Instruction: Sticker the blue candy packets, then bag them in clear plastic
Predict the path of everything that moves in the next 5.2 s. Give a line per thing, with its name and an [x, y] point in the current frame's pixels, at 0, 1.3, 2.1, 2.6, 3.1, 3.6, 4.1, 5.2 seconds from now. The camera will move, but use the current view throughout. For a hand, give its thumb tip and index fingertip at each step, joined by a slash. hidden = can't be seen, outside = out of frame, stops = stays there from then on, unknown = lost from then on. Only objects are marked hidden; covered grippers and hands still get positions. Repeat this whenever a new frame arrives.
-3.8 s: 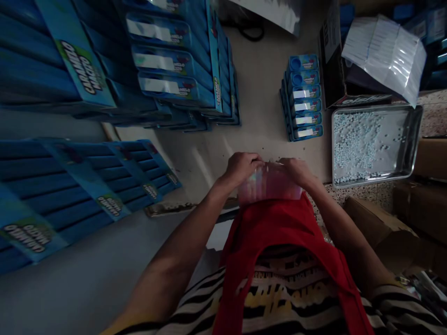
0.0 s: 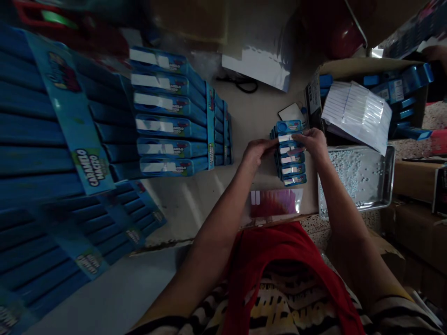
tray of blue candy packets: [291, 153] [291, 153] [290, 154] [283, 152] [114, 79] [94, 106] stops
silver sticker strip: [286, 138] [279, 131] [279, 131] [279, 131] [279, 131] hidden hidden hidden
silver sticker strip: [296, 152] [282, 128] [286, 128] [286, 128] [286, 128] hidden hidden hidden
right hand: [293, 133]/[304, 138] [292, 124]/[299, 117] unknown

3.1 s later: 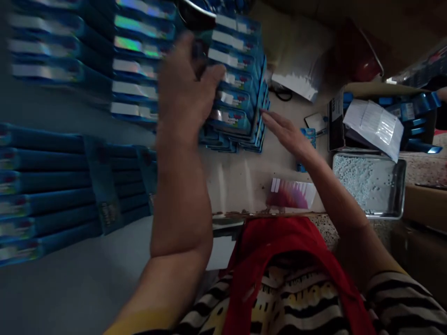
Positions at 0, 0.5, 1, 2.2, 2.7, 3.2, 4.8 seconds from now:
holographic sticker sheet: [292, 195] [292, 195] [293, 193] [289, 190] [290, 186] stops
tray of blue candy packets: [234, 74] [218, 88] stops
silver sticker strip: hidden hidden hidden [282, 190] [300, 174] [302, 138] [303, 132]
silver sticker strip: hidden hidden hidden hidden [311, 179] [310, 142] [306, 139]
left hand: [214, 65]/[199, 38] [279, 183]/[278, 182] [280, 181]/[278, 183] [271, 174]/[271, 173] [297, 170]/[295, 173] [298, 136]/[294, 140] [303, 140]/[296, 144]
right hand: [260, 114]/[256, 112] [293, 190]/[290, 188] [283, 190]/[280, 179] [283, 191]/[286, 193] [305, 173]/[308, 176] [308, 136]/[309, 140] [306, 137]/[314, 136]

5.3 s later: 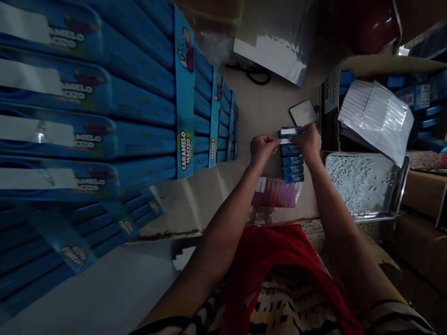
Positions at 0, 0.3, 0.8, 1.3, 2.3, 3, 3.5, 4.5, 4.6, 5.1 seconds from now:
holographic sticker sheet: [277, 194] [277, 194] [272, 192] [269, 201] [264, 197] stops
silver sticker strip: hidden hidden hidden hidden [280, 187] [287, 150] stops
silver sticker strip: hidden hidden hidden hidden [285, 206] hidden hidden [286, 163] [286, 161] [274, 171]
right hand: [293, 134]/[300, 130] [296, 129]/[304, 131] [301, 175]/[300, 176] [268, 194]/[264, 183] [283, 190]/[287, 191] [295, 147]/[295, 150] unknown

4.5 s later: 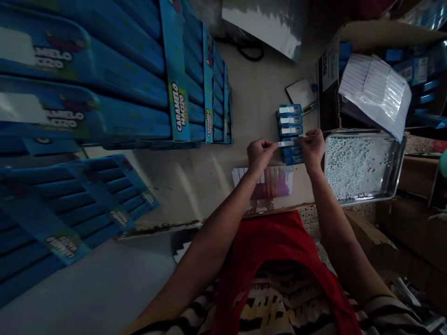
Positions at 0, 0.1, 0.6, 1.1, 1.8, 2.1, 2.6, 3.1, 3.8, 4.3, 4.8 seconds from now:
silver sticker strip: [286, 143] [286, 141] [276, 146] [274, 150] [286, 142] stops
silver sticker strip: hidden hidden hidden hidden hidden hidden hidden hidden hidden [281, 175] [286, 154]
silver sticker strip: hidden hidden hidden hidden hidden hidden hidden hidden hidden [288, 189] [293, 167]
left hand: [279, 143]/[275, 148] [277, 142]/[273, 146] [270, 142]/[260, 148] [272, 147]/[261, 153] [280, 143]/[276, 147] [281, 143]/[277, 147] [262, 165]/[260, 157] [258, 176]/[260, 174] [252, 174]/[254, 172] [277, 174]/[274, 174] [283, 152]/[279, 156]
right hand: [299, 139]/[306, 136] [301, 138]/[306, 135] [296, 132]/[284, 147] [283, 149]/[286, 154] [295, 140]/[295, 145] [294, 141]/[299, 144] [308, 151]/[310, 148] [266, 176]/[264, 168] [268, 191]/[268, 190] [286, 175]/[287, 177] [295, 149]/[295, 152]

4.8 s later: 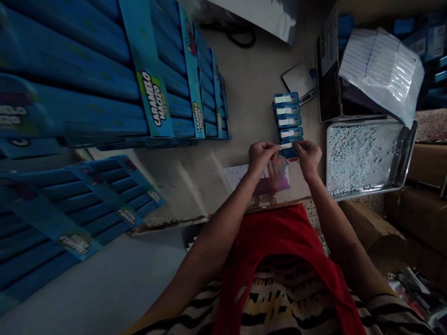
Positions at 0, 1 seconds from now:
right hand: [294, 141]/[294, 144] [305, 140]/[307, 145]

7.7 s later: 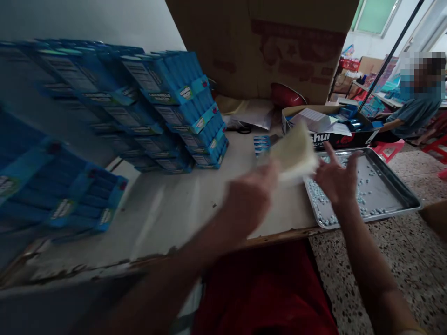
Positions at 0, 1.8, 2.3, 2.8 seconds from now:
tray of blue candy packets: [264, 149] [234, 219] [229, 247] [231, 254]
stack of clear plastic bags: [293, 156] [286, 178] stops
single clear plastic bag: hidden hidden [288, 194] [245, 160]
left hand: [285, 183]/[289, 170] [220, 240]/[224, 238] [216, 287]/[223, 262] [192, 283]/[205, 264]
right hand: [338, 147]/[316, 147] [301, 199]/[300, 200] [302, 190]/[301, 193] [250, 174]/[256, 181]

